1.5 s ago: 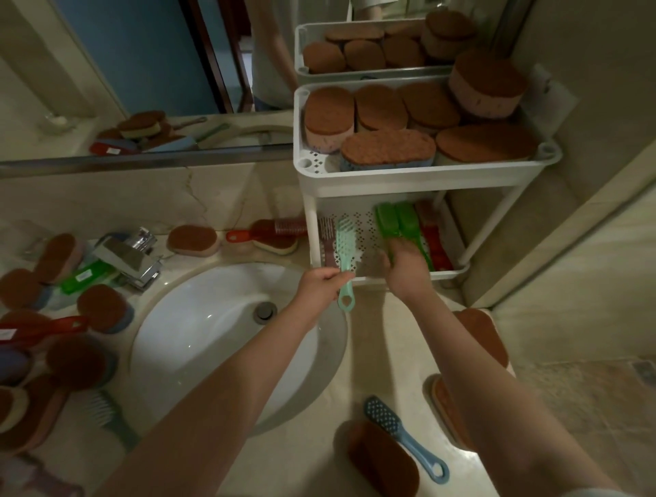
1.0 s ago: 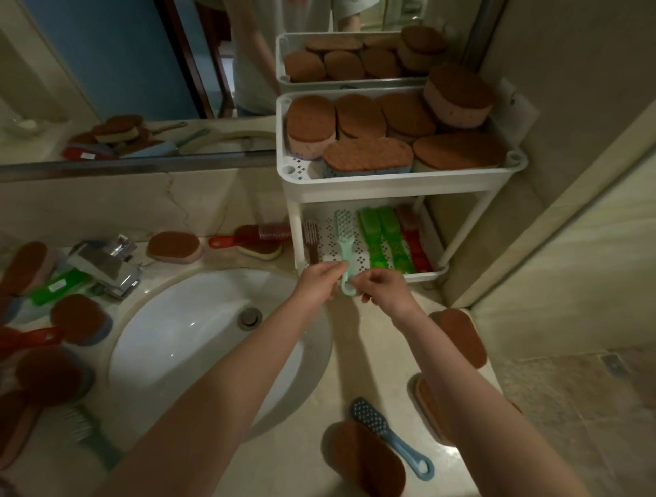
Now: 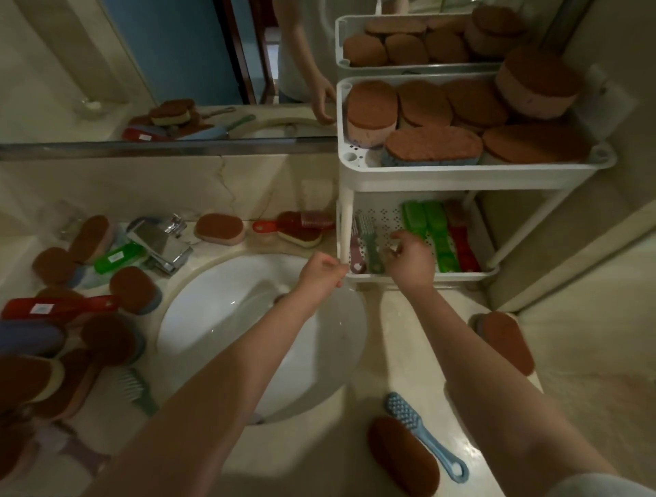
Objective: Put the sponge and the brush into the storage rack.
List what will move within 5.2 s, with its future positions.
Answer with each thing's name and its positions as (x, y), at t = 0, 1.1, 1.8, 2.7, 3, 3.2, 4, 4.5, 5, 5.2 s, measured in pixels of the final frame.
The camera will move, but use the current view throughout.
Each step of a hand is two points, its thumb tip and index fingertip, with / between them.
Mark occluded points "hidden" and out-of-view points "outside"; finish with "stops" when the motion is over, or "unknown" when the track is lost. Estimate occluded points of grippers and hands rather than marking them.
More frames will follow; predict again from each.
blue sponge with brown top: (504, 341) (461, 313) (415, 339) (428, 234) (446, 114) (425, 62) (407, 66) (412, 70) (442, 85) (436, 91)
pink sponge with brown top: (470, 414) (470, 414) (472, 398) (487, 228) (516, 88) (511, 32) (478, 69) (475, 75) (488, 75) (482, 76)
left hand: (348, 264)/(339, 265) (427, 305)/(421, 308) (409, 319)/(408, 319) (439, 213)/(422, 202) (453, 87)/(431, 76) (433, 14)/(419, 31) (404, 32)/(392, 45) (412, 32)/(396, 54) (441, 45)/(410, 62) (431, 54)/(396, 41)
right hand: (389, 249)/(392, 237) (446, 326)/(468, 303) (459, 395)/(483, 363) (502, 202)/(515, 215) (532, 83)/(534, 68) (514, 42)/(539, 7) (467, 74)/(495, 47) (474, 78)/(494, 69) (488, 75)/(487, 65) (486, 76)/(488, 66)

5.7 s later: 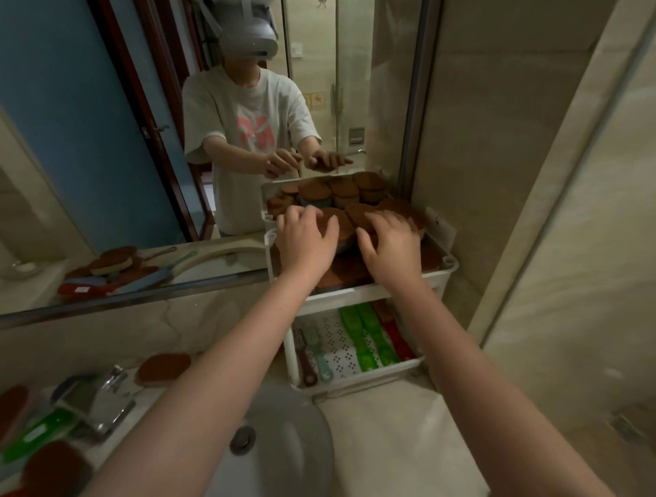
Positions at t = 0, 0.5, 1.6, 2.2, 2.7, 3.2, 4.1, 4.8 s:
blue brush: outside outside outside outside (342, 474) outside (283, 476) (335, 314)
blue sponge with brown top: outside outside outside outside outside outside (345, 467) (385, 288)
left hand: (331, 214)/(319, 213) (332, 324)/(328, 324) (342, 481)/(335, 477) (353, 484)/(347, 481) (333, 469)/(343, 485) outside (291, 456)/(301, 468) (337, 296)/(353, 308)
right hand: (361, 227)/(367, 214) (373, 325)/(374, 313) (378, 488)/(379, 473) (383, 475)/(388, 464) (335, 423)/(341, 414) outside (334, 439)/(343, 422) (368, 289)/(389, 269)

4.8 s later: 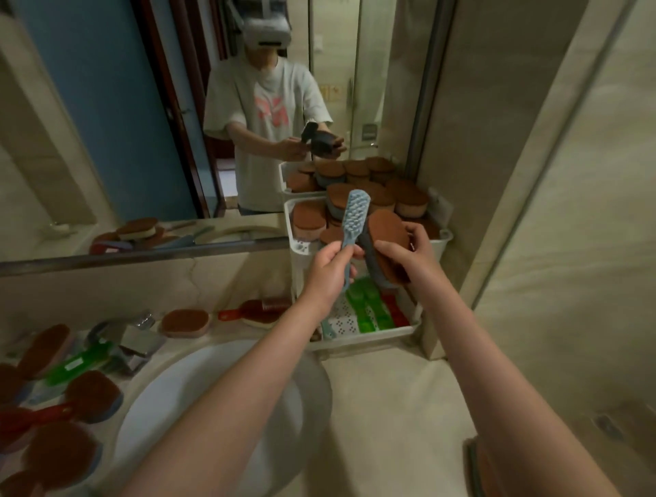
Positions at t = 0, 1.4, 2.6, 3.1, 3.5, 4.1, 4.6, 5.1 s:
blue brush: (351, 234) (347, 220) (338, 305) (333, 311) stops
blue sponge with brown top: (388, 244) (400, 219) (410, 220) stops
worn blue sponge with brown top: (479, 468) (479, 468) (479, 468) (479, 468) (479, 468) (479, 468) (473, 445) (334, 379)
left hand: (348, 244)/(361, 253) (347, 227)/(358, 241) (328, 322)/(329, 330) (326, 322)/(327, 332) (330, 330)/(332, 332) (384, 367)/(383, 369) (418, 416)/(412, 417) (334, 369)/(333, 377)
right hand: (374, 239)/(393, 226) (398, 230)/(398, 207) (347, 317)/(351, 320) (339, 326)/(338, 326) (360, 318)/(360, 304) (437, 391)/(454, 378) (460, 463)/(491, 442) (326, 389)/(351, 364)

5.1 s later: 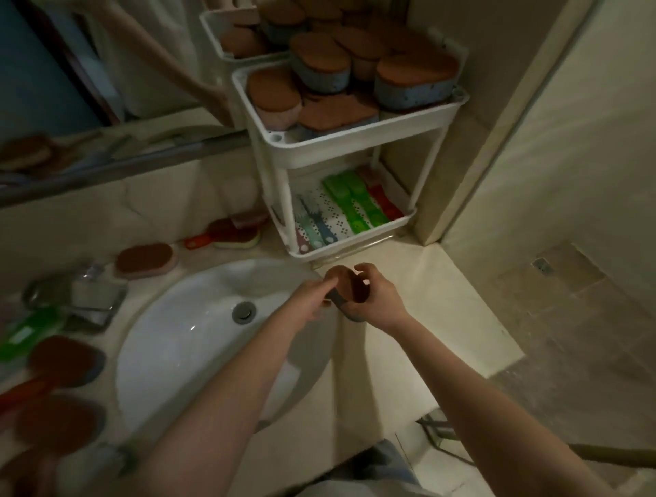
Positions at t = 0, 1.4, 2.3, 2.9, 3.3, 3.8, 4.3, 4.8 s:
worn blue sponge with brown top: (346, 290) (152, 260) (287, 275) (341, 229) (343, 228) (346, 224) (365, 199) (347, 50)
red brush: (224, 231) (209, 222) (325, 230) (381, 189) (380, 181) (386, 179) stops
left hand: (337, 278)/(336, 284) (143, 254)/(136, 254) (278, 264)/(272, 251) (331, 223)/(324, 216) (334, 221)/(325, 214) (335, 215)/(321, 215) (359, 198)/(343, 188) (275, 98)/(282, 96)
right hand: (336, 299)/(355, 269) (187, 259)/(184, 255) (334, 273)/(327, 264) (392, 208)/(388, 209) (397, 205)/(393, 205) (369, 209)/(367, 200) (370, 226)/(368, 175) (345, 90)/(358, 19)

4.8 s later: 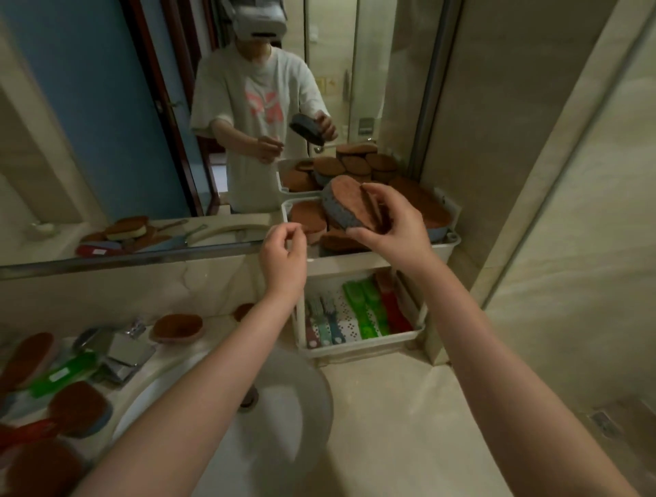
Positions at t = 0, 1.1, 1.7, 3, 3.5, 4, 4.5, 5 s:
worn blue sponge with brown top: (353, 205) (310, 201) stops
yellow sponge with brown top: (243, 312) (243, 312) (243, 312) (245, 316) (250, 317) (248, 315) (229, 292) (193, 242)
pink sponge with brown top: (177, 328) (177, 328) (177, 328) (188, 330) (197, 332) (197, 333) (215, 300) (193, 252)
left hand: (300, 228)/(305, 227) (274, 225)/(280, 218) (294, 229)/(296, 224) (189, 314)/(183, 295) (196, 332)/(189, 317) (201, 330)/(191, 313) (202, 284)/(194, 284) (165, 242)/(166, 241)
right hand: (346, 230)/(362, 188) (305, 204)/(313, 195) (316, 216)/(319, 195) (235, 301)/(242, 283) (241, 326)/(252, 308) (238, 325)/(252, 302) (220, 285)/(236, 278) (186, 236)/(199, 228)

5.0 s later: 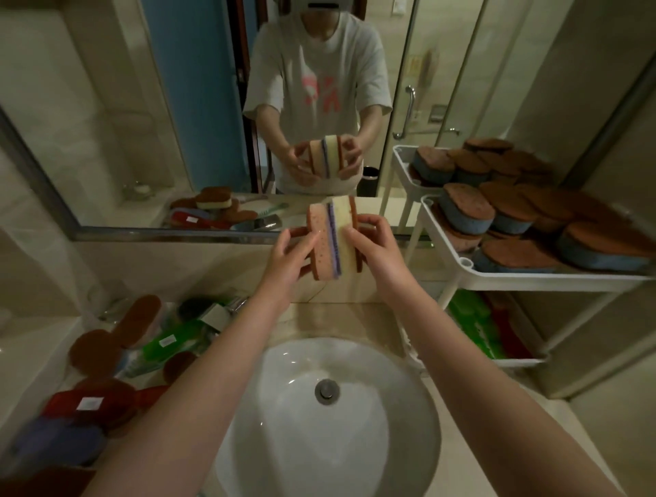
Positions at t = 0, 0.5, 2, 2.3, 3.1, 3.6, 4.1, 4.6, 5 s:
yellow sponge with brown top: (346, 235) (469, 208) (573, 250) (573, 250) (573, 250) (573, 250) (573, 250) hidden hidden
pink sponge with brown top: (323, 241) (421, 221) (531, 285) (591, 239) (609, 191) (607, 192) (607, 192) hidden hidden
left hand: (318, 231)/(315, 229) (408, 213)/(402, 199) (527, 283)/(497, 248) (589, 219)/(551, 186) (579, 233)/(564, 223) (579, 219)/(560, 210) (411, 296)/(404, 286) (116, 447)/(110, 433) outside/(19, 494)
right hand: (345, 227)/(350, 219) (466, 201)/(471, 182) (549, 268)/(522, 243) (618, 252)/(600, 225) (593, 197)/(620, 190) (603, 222)/(623, 197) (455, 324)/(452, 295) (203, 434)/(206, 404) (148, 478)/(161, 429)

